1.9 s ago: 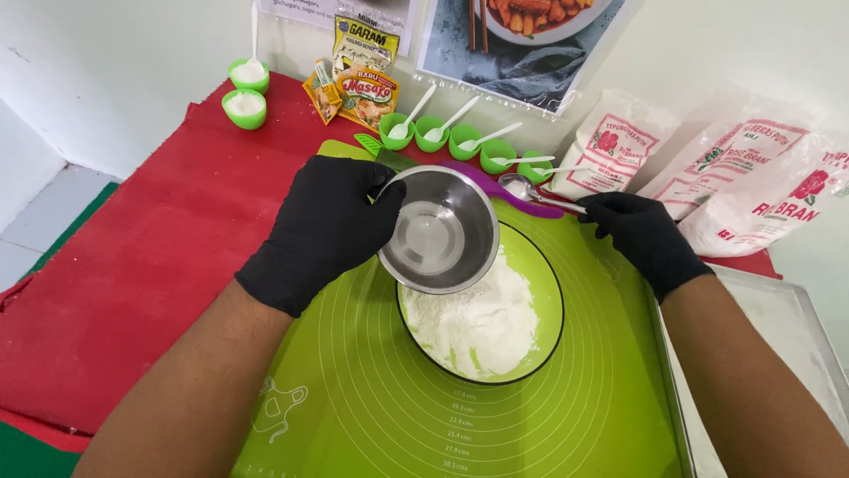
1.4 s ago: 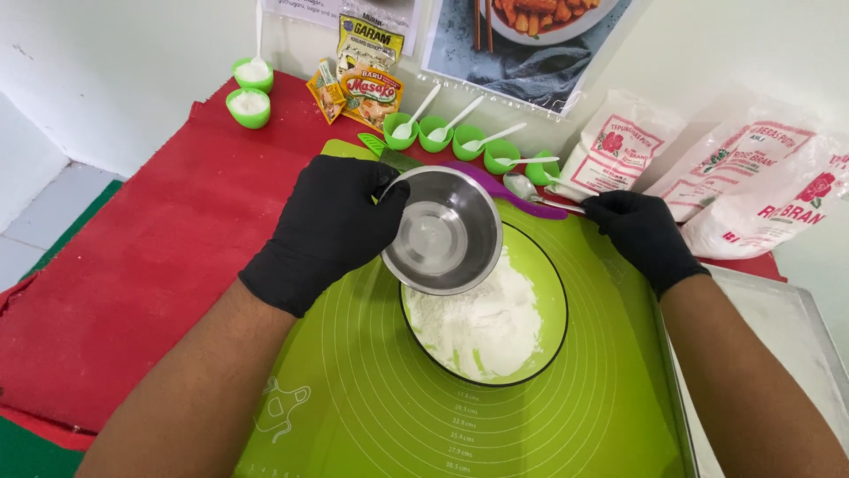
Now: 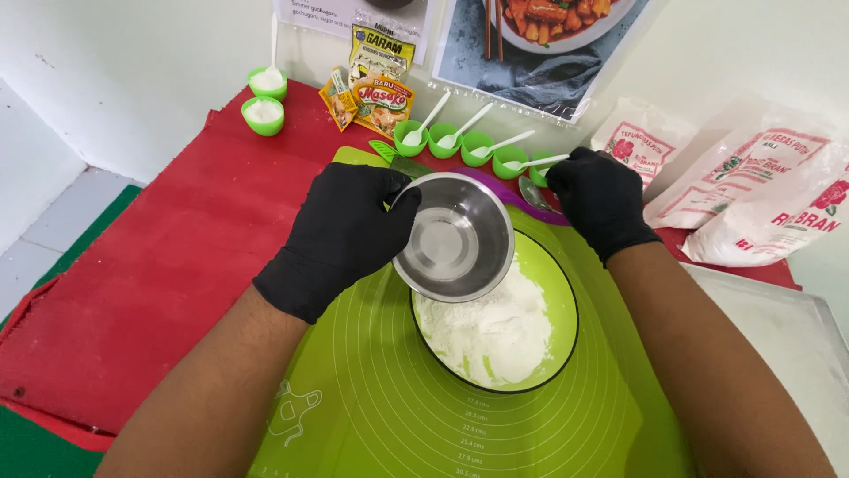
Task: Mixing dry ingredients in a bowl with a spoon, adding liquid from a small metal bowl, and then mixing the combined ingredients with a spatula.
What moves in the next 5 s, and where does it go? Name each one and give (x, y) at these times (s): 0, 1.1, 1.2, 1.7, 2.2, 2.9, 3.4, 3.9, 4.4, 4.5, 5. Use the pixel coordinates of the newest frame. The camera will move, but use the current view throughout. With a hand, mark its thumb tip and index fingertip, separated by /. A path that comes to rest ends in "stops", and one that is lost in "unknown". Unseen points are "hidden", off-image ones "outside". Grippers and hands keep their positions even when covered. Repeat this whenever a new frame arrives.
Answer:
small steel bowl: (451, 236) (453, 238) (453, 237) (453, 238) (458, 241) (474, 248) (478, 241) (481, 241) stops
metal spoon: (547, 204) hidden hidden hidden (571, 217) stops
purple plastic spatula: (511, 198) (507, 194) (507, 192) (504, 177) (595, 191) (521, 329) (511, 319) stops
left hand: (413, 182)/(383, 219) (415, 186)/(386, 220) (414, 184)/(387, 218) (415, 186)/(386, 220) (419, 192)/(391, 227) (440, 201)/(407, 232) (444, 198)/(435, 216) (447, 202)/(445, 215) (451, 200)/(456, 202) (450, 199)/(451, 210) (452, 200)/(457, 205)
right hand: (553, 184)/(554, 187) (526, 214)/(527, 200) (517, 214)/(522, 196) (534, 196)/(534, 182) (638, 232)/(623, 227) (567, 348)/(558, 328) (558, 335)/(548, 321) (554, 332)/(543, 326) (550, 330)/(542, 314) stops

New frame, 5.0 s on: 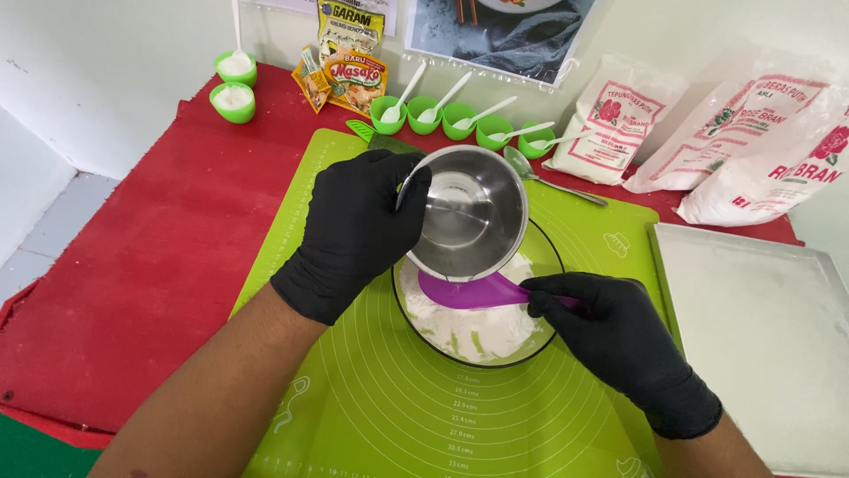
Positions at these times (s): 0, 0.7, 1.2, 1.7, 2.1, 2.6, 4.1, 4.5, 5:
small steel bowl: (462, 212) (465, 213) (467, 212) (467, 212) (467, 210) (464, 207) (414, 169) stops
purple plastic spatula: (492, 291) (490, 291) (489, 291) (488, 292) (489, 291) (491, 288) (535, 264) (547, 269) (529, 274)
left hand: (424, 174)/(431, 179) (427, 173)/(435, 172) (430, 174)/(435, 173) (432, 175)/(435, 170) (427, 173)/(433, 169) (422, 168)/(417, 190) (363, 135)/(371, 141) (364, 134)/(366, 160) (363, 134)/(367, 162)
right hand: (535, 303)/(527, 288) (530, 302)/(524, 286) (529, 302)/(522, 285) (529, 302)/(521, 288) (529, 301)/(522, 286) (530, 302)/(525, 283) (586, 281)/(577, 268) (600, 286)/(591, 271) (584, 289)/(572, 276)

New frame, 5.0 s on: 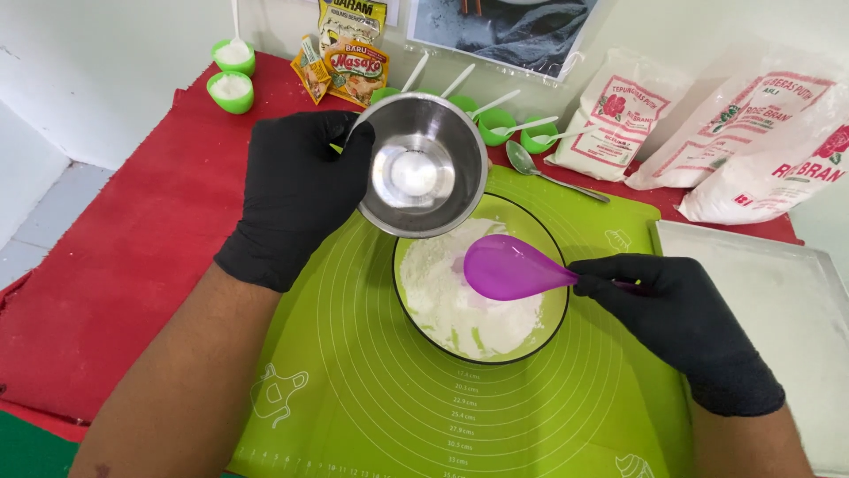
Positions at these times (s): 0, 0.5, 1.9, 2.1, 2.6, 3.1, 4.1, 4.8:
purple plastic spatula: (529, 271) (501, 263) (559, 250) (563, 259) (565, 268) (554, 277) (556, 241) (542, 240)
left hand: (364, 126)/(367, 155) (364, 124)/(348, 168) (365, 127)/(367, 151) (365, 126)/(366, 156) (365, 127)/(354, 168) (365, 129)/(366, 155) stops
right hand: (585, 287)/(573, 273) (552, 286)/(546, 267) (615, 273)/(605, 255) (617, 276)/(607, 256) (621, 283)/(608, 260) (611, 290)/(596, 269) (611, 269)/(607, 242) (596, 268)/(590, 246)

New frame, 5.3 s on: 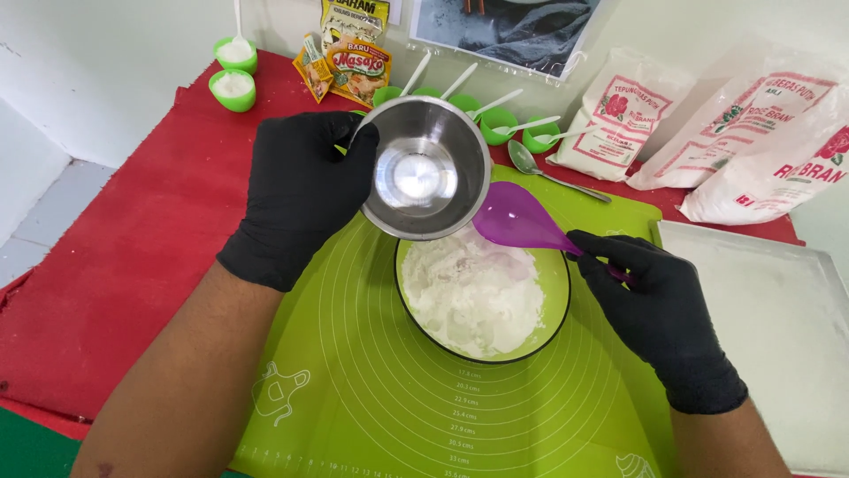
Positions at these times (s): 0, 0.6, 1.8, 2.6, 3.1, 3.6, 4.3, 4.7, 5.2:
small steel bowl: (421, 167) (416, 165) (198, 111) (208, 129) (196, 136) stops
purple plastic spatula: (533, 226) (534, 225) (538, 223) (535, 221) (537, 222) (539, 218) (550, 216) (542, 219) (532, 221)
small green cup of white powder: (232, 90) (232, 90) (232, 90) (232, 90) (232, 90) (232, 90) (262, 97) (277, 100) hidden
left hand: (369, 126)/(360, 164) (365, 125)/(363, 156) (147, 101)/(148, 144) (157, 124)/(168, 148) (139, 102)/(141, 154) (107, 9)/(113, 74) (279, 76)/(220, 52) (290, 82)/(246, 48) (309, 84)/(262, 63)
right hand: (582, 265)/(574, 236) (586, 263)/(575, 234) (598, 261)/(584, 229) (592, 262)/(581, 230) (594, 260)/(581, 229) (599, 261)/(588, 227) (609, 259)/(597, 225) (604, 261)/(590, 228) (596, 252)/(585, 227)

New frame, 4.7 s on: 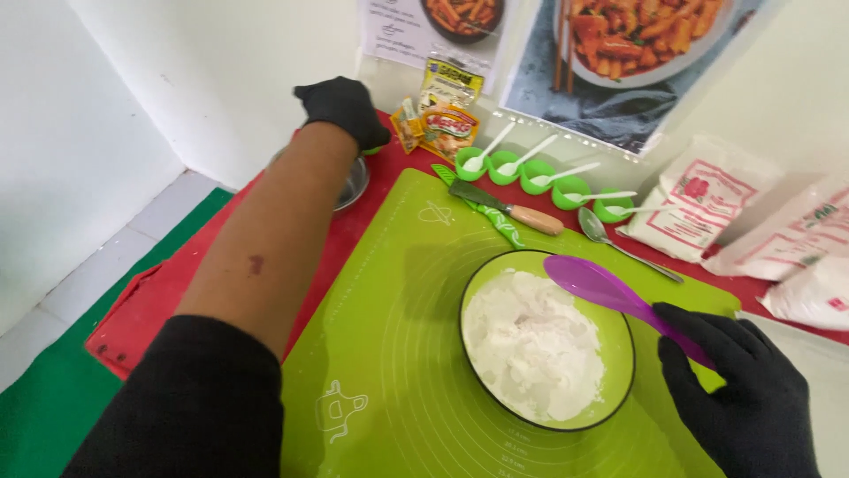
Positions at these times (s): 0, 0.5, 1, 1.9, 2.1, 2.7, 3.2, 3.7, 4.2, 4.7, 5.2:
purple plastic spatula: (609, 289) (598, 289) (607, 286) (576, 306) (593, 292) (583, 300) (574, 313) (574, 305) (579, 307) (574, 300) (569, 312)
left hand: (388, 134)/(356, 103) (401, 136)/(365, 115) (447, 126)/(396, 123) (481, 266)/(482, 276) (479, 265)/(483, 272) (474, 275)/(481, 257) (474, 277)/(491, 256) (468, 296)/(486, 272) (476, 304)/(499, 263) (473, 282)/(491, 253) (465, 292)/(488, 263)
right hand: (672, 342)/(660, 307) (664, 332)/(654, 304) (665, 341)/(653, 304) (635, 343)/(611, 313) (655, 333)/(636, 305) (642, 337)/(622, 311) (636, 346)/(613, 324) (630, 342)/(610, 318) (636, 343)/(614, 318) (629, 343)/(609, 310) (628, 346)/(607, 321)

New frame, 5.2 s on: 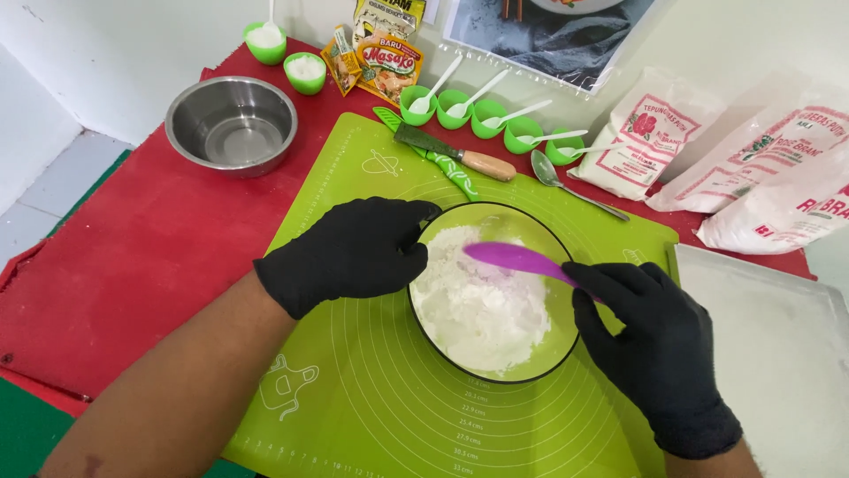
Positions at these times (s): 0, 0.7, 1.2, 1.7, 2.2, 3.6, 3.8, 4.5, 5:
purple plastic spatula: (527, 260) (535, 243) (532, 242) (540, 241) (524, 240) (518, 247) (520, 266) (521, 243) (522, 239)
left hand: (418, 248)/(441, 216) (427, 244)/(431, 222) (421, 227)/(439, 199) (415, 256)/(433, 216) (424, 227)/(446, 202) (429, 228)/(436, 195) (415, 264)/(442, 223) (416, 245)/(445, 203) (424, 252)/(450, 212)
right hand: (584, 289)/(564, 266) (588, 277)/(574, 251) (589, 276)/(572, 252) (600, 273)/(580, 253) (579, 279)/(563, 248) (579, 285)/(555, 254) (579, 289)/(556, 271) (574, 282)/(557, 251) (577, 280)/(559, 246)

